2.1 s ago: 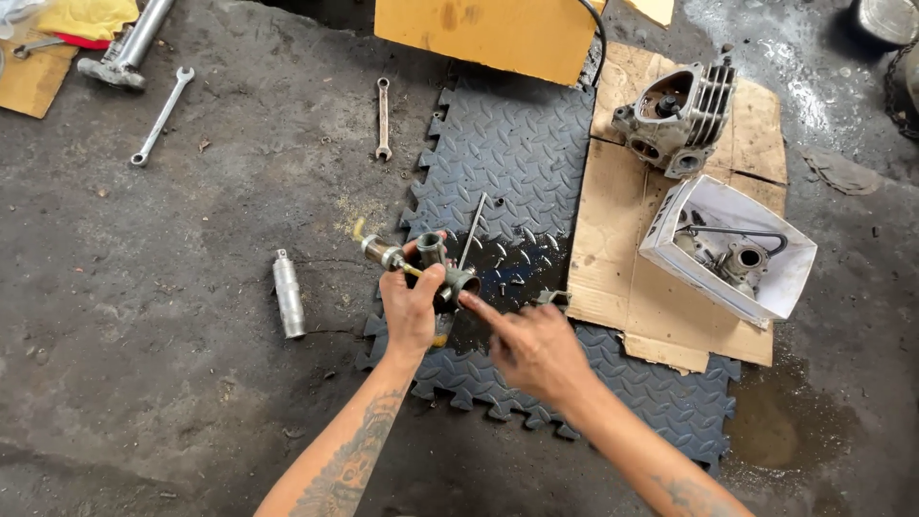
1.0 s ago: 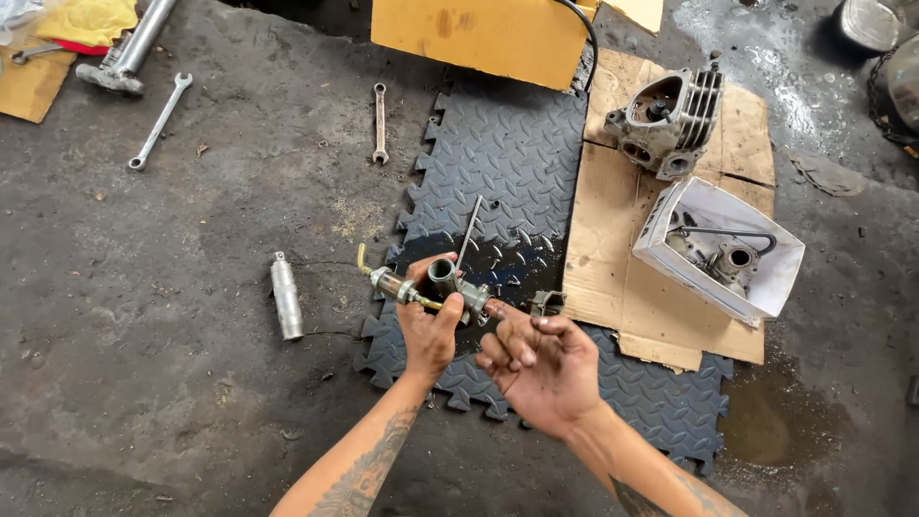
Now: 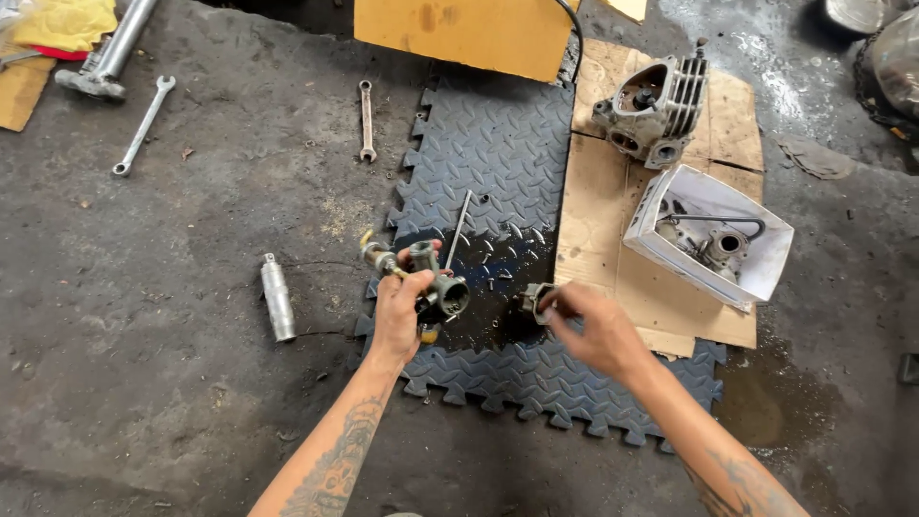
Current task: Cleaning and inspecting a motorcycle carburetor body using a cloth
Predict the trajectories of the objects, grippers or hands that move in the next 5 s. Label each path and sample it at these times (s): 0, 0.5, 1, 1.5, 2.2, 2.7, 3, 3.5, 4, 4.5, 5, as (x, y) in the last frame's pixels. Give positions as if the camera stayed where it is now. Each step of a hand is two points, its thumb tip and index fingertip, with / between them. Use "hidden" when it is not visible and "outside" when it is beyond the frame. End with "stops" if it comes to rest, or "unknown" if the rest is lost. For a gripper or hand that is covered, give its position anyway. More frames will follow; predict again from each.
carburetor body with fuel filter and yellow hose: (437, 287) (447, 296) (466, 297) (473, 292) (475, 317) (445, 288) (456, 293) (431, 275) (447, 295) (447, 294) (432, 290)
small metal carburetor float bowl: (537, 302) (542, 295) (514, 278) (517, 270) (532, 316) (538, 312) stops
left hand: (432, 270)/(438, 246) (435, 262)/(453, 262) (479, 276)/(473, 270) (488, 276)/(480, 264) (499, 324)/(494, 295) (448, 269)/(442, 254) (472, 281)/(454, 261) (439, 262)/(426, 244) (461, 276)/(444, 270) (459, 277)/(450, 265) (433, 263)/(428, 251)
right hand: (543, 319)/(538, 308) (540, 325)/(540, 270) (532, 300)/(503, 265) (532, 291)/(514, 265) (512, 327)/(518, 268) (485, 354)/(467, 320) (480, 351)/(484, 333) (482, 355)/(457, 300) (478, 377)/(462, 326) (479, 385)/(462, 320) (506, 357)/(463, 316)

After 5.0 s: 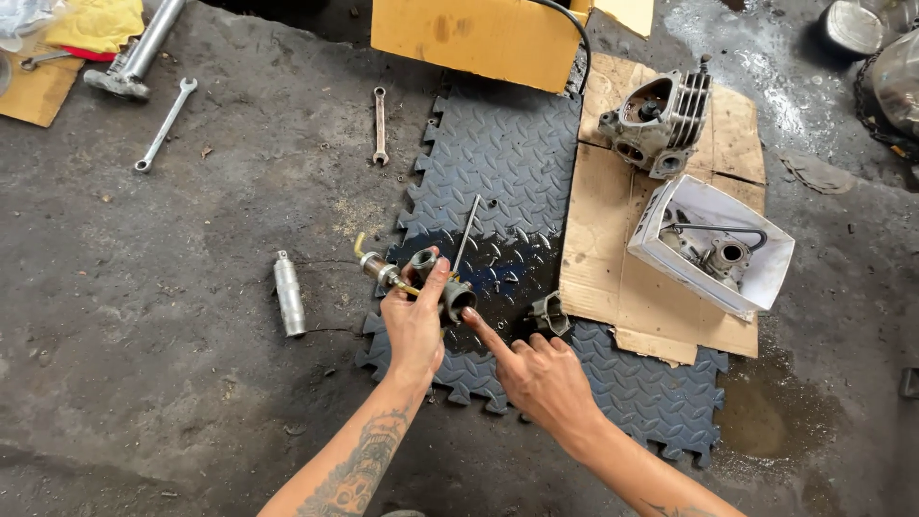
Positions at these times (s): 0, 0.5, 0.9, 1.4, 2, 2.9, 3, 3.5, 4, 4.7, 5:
carburetor body with fuel filter and yellow hose: (442, 289) (437, 290) (452, 294) (461, 297) (450, 298) (450, 299) (454, 304) (465, 309) (467, 304) (449, 294) (444, 296)
left hand: (444, 262)/(439, 251) (435, 268)/(431, 253) (463, 277)/(455, 259) (472, 282)/(461, 265) (458, 285)/(448, 268) (450, 283)/(444, 267) (448, 287)/(444, 268) (466, 299)/(461, 272) (476, 298)/(465, 270) (438, 268)/(437, 251) (437, 270)/(439, 255)
right hand: (512, 356)/(472, 314) (506, 348)/(486, 324) (497, 358)/(482, 325) (484, 381)/(477, 336) (481, 384)/(463, 342) (511, 358)/(505, 346) (529, 322)/(542, 334) (479, 354)/(491, 367) (524, 334)/(530, 321) (464, 377)/(454, 317) (460, 379)/(454, 318)

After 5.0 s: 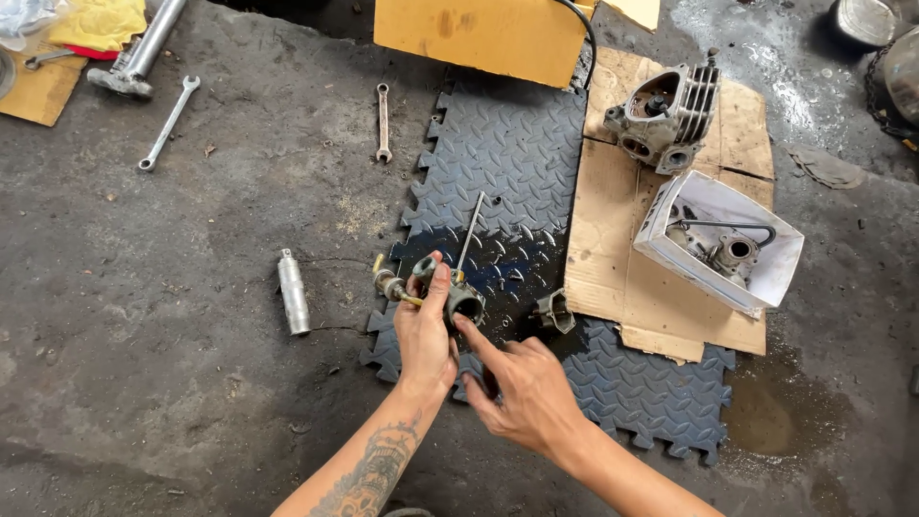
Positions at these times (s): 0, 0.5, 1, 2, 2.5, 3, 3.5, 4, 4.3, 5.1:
carburetor body with fuel filter and yellow hose: (449, 294) (451, 299) (459, 304) (476, 309) (479, 319) (500, 339) (498, 330) (500, 324) (515, 325) (527, 323)
left hand: (442, 269)/(444, 253) (458, 284)/(449, 265) (470, 295)/(463, 276) (493, 298)/(486, 276) (501, 329)/(502, 307) (525, 352)/(524, 315) (522, 330)/(518, 286) (491, 306)/(505, 262) (518, 359)/(499, 269) (508, 349)/(496, 285)
right hand: (466, 377)/(460, 317) (516, 368)/(468, 329) (475, 386)/(450, 353) (477, 374)/(493, 344) (503, 351)/(519, 329) (498, 383)/(520, 265) (476, 370)/(496, 289) (480, 363)/(500, 299) (529, 350)/(499, 291) (590, 294)/(508, 310)

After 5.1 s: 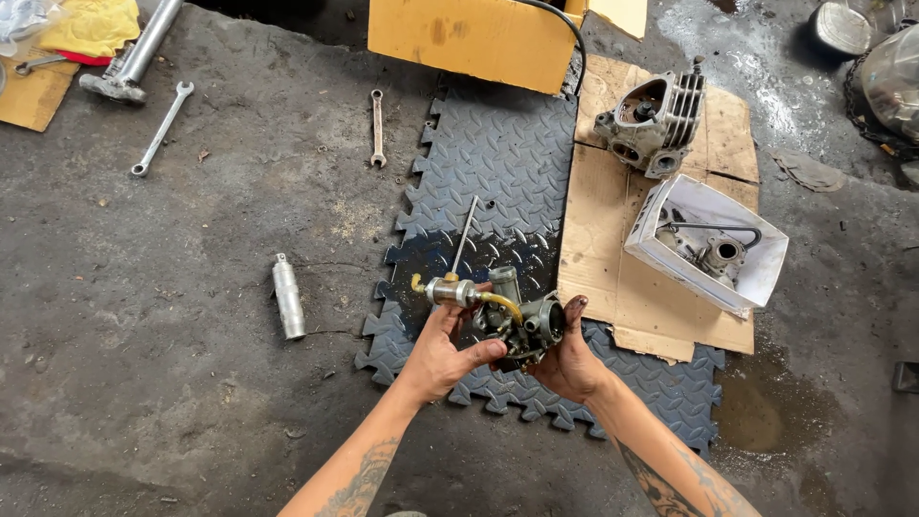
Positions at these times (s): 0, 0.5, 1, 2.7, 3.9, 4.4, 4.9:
carburetor body with fuel filter and yellow hose: (518, 323) (505, 306) (485, 299) (462, 351) hidden hidden (468, 350)
left hand: (500, 349)/(488, 286) (474, 292)/(485, 324) (465, 265)/(490, 305) (476, 368)/(455, 334) unknown
right hand: (581, 295)/(500, 311) (555, 267)/(492, 302) (516, 317)/(515, 312) (494, 371)/(489, 389) (692, 431)/(684, 431) (704, 418)/(693, 420) (660, 378)/(661, 352)

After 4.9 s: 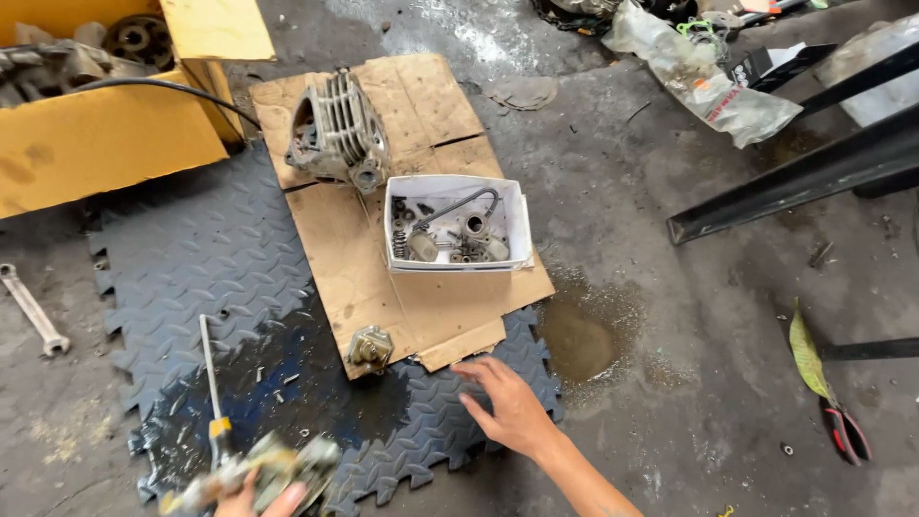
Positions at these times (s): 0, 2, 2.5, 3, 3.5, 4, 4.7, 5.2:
carburetor body with fuel filter and yellow hose: (287, 475) (315, 309) (321, 296) (247, 390) outside outside outside outside
olive and red cloth: hidden hidden hidden hidden (278, 412) outside outside (353, 462)
left hand: (302, 475)/(257, 468) (354, 311)/(284, 306) (358, 302)/(293, 299) (236, 383)/(253, 360) outside outside outside outside

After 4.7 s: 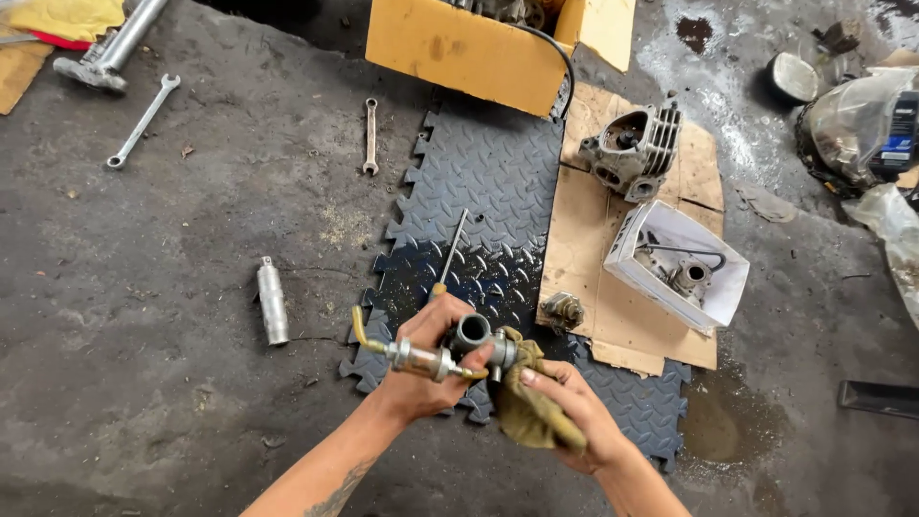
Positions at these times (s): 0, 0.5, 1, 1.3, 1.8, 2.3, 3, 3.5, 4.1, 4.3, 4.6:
carburetor body with fuel filter and yellow hose: (481, 348) (430, 333) (452, 340) (467, 348) (486, 348) (460, 331) (471, 313) (476, 307) (450, 305) (449, 316) (448, 334)
olive and red cloth: (531, 402) (556, 366) (509, 367) (521, 350) (523, 383) (595, 316) (519, 325) (532, 324) (577, 353) (517, 372) (600, 367)
left hand: (490, 342)/(474, 338) (421, 298)/(438, 310) (463, 321)/(467, 320) (477, 325)/(469, 324) (501, 349)/(478, 344) (466, 308)/(458, 315) (489, 294)/(489, 289) (485, 286)/(473, 295) (439, 276)/(452, 290) (438, 291)/(454, 297) (441, 312)/(458, 313)
right hand: (522, 377)/(516, 389) (559, 371)/(545, 347) (507, 363)/(501, 353) (521, 351)/(529, 353) (490, 356)/(515, 353) (580, 304)/(595, 292) (516, 329)/(510, 301) (522, 306)/(526, 289) (577, 331)/(566, 319) (542, 345)/(541, 319) (627, 327)/(617, 316)

